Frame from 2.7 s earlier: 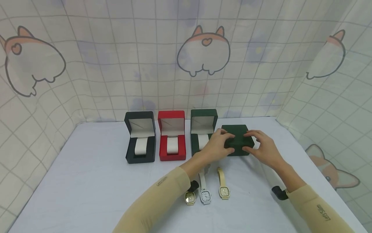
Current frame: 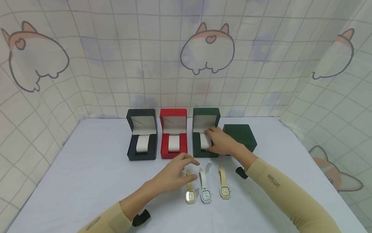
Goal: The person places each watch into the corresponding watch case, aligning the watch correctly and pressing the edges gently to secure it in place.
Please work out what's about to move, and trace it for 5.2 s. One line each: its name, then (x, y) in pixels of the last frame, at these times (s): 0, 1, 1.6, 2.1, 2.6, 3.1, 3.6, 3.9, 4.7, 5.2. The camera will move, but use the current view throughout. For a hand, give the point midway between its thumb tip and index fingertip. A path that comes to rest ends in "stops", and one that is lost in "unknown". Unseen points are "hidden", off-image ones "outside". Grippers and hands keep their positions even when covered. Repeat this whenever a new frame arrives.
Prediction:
gold watch with cream strap: (191, 194) (191, 194) (191, 194) (191, 194) (191, 194) (191, 193) (190, 193) (190, 193) (188, 194) (187, 184)
left hand: (197, 169) (196, 174) (195, 172) (191, 173) (187, 175) (189, 179) (189, 179) (189, 180) (189, 185) (187, 175)

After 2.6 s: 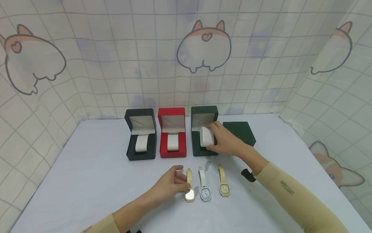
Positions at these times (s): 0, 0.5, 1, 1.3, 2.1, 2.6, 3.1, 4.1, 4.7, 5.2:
white watch pillow: (206, 137) (207, 138) (208, 139) (207, 139) (209, 138) (207, 141) (204, 144) (198, 153) (197, 156) (198, 156)
gold watch with cream strap: (189, 192) (190, 192) (190, 192) (189, 191) (187, 192) (186, 183) (183, 170) (184, 160) (186, 159) (189, 159)
left hand: (187, 174) (188, 178) (188, 178) (188, 179) (188, 184) (186, 174) (182, 162) (183, 151) (185, 152) (187, 152)
right hand: (205, 136) (206, 138) (206, 138) (206, 138) (208, 139) (206, 141) (204, 144) (197, 151) (196, 154) (196, 154)

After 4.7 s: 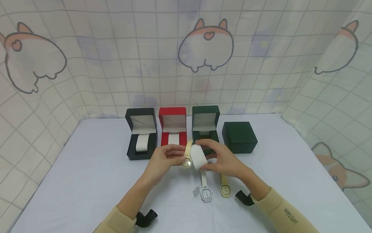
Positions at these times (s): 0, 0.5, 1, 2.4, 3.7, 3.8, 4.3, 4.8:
white watch pillow: (198, 157) (199, 157) (199, 154) (199, 151) (198, 148) (198, 148) (197, 147) (196, 151)
gold watch with cream strap: (187, 160) (189, 159) (192, 159) (192, 153) (189, 147) (189, 147) (192, 148) (194, 153)
right hand: (197, 154) (197, 154) (197, 152) (198, 149) (198, 146) (198, 146) (197, 146) (198, 149)

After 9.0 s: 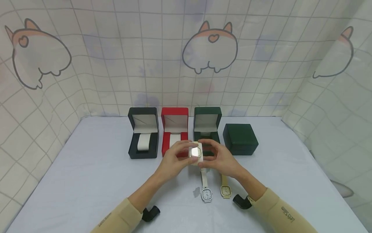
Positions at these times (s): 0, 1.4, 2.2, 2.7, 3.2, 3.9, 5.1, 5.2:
white watch pillow: (196, 153) (198, 153) (203, 151) (207, 144) stops
gold watch with cream strap: (196, 152) (199, 150) (204, 149) (209, 141) stops
left hand: (196, 151) (199, 148) (199, 148) (199, 148) (199, 149) (199, 148) (200, 136) (200, 134)
right hand: (197, 151) (199, 151) (204, 148) (208, 142) (209, 139) (208, 140) (213, 133) (215, 132)

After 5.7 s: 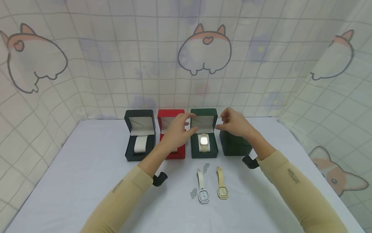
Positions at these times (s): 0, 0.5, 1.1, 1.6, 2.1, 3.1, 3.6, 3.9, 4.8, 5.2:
left hand: (196, 122) (198, 119) (200, 116) (200, 115) (200, 116) (202, 122) (202, 124) (202, 126) (202, 128) (202, 129)
right hand: (217, 122) (212, 110) (207, 111) (208, 114) (209, 118) (207, 122) (207, 124) (207, 125) (208, 129) (208, 130)

